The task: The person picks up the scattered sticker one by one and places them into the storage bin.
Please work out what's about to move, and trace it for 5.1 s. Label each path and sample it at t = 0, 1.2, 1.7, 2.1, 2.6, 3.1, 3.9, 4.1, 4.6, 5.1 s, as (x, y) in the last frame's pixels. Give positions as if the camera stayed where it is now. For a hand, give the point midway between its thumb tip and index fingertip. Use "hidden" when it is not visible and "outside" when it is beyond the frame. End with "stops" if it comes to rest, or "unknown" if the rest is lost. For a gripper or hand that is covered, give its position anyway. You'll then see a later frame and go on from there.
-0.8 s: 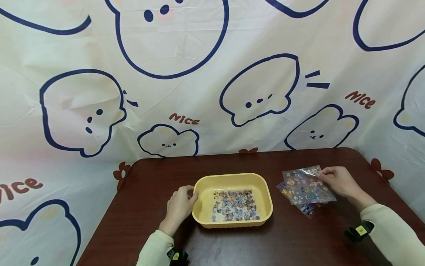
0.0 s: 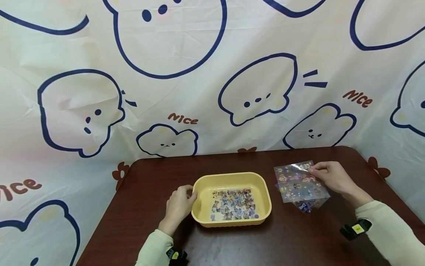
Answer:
clear sticker sheet with small cartoon figures: (301, 182) (281, 183) (274, 188) (268, 188) (262, 190) (253, 191) (241, 195) (240, 195) (237, 199) (236, 202)
right hand: (305, 170) (286, 173) (279, 177) (273, 178) (266, 179) (258, 182) (247, 184) (245, 186) (242, 190) (242, 193)

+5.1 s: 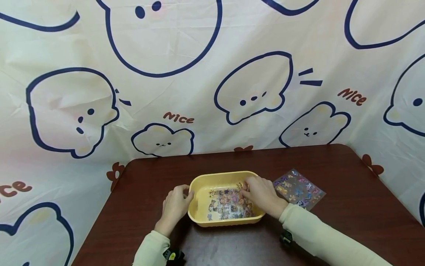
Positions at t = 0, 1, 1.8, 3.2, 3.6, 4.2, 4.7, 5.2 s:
right hand: (238, 192) (241, 193) (239, 190) (255, 179) (264, 175) (275, 174) (282, 177) (290, 179)

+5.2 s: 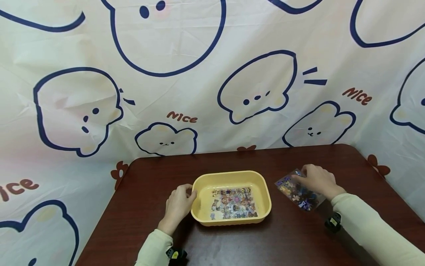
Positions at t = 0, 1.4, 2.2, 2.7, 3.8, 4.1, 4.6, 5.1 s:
clear sticker sheet with purple and blue figures: (301, 190) (301, 190) (300, 190) (300, 190) (302, 185) (302, 184) (302, 182) (301, 180)
right hand: (293, 179) (302, 186) (303, 186) (302, 185) (308, 178) stops

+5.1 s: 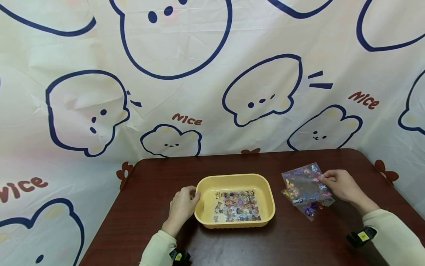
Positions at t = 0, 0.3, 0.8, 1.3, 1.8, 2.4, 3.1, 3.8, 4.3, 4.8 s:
clear sticker sheet with purple and blue figures: (306, 184) (305, 182) (303, 178) (302, 178) (297, 178) (290, 180) (281, 184) (274, 187) (267, 190) (259, 190)
right hand: (315, 179) (315, 177) (313, 174) (312, 173) (308, 173) (300, 175) (289, 182) (281, 185) (274, 187) (267, 187)

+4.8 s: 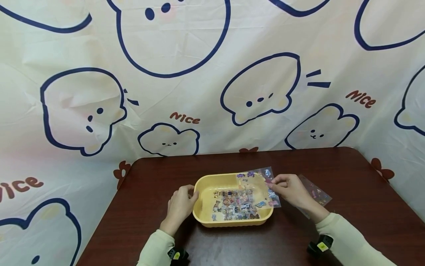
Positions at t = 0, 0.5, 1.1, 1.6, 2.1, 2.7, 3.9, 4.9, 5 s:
clear sticker sheet with purple and blue figures: (258, 188) (253, 190) (247, 192) (244, 195) (242, 197) (240, 199) (239, 202) stops
right hand: (265, 186) (260, 187) (256, 189) (254, 190) (249, 193) (246, 196) (247, 202) (244, 194) (244, 194)

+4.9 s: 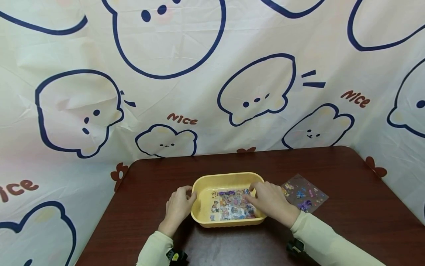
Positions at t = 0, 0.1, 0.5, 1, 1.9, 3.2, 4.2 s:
right hand: (242, 194) (242, 194) (242, 193) (244, 190) (252, 185) (275, 181) (285, 184)

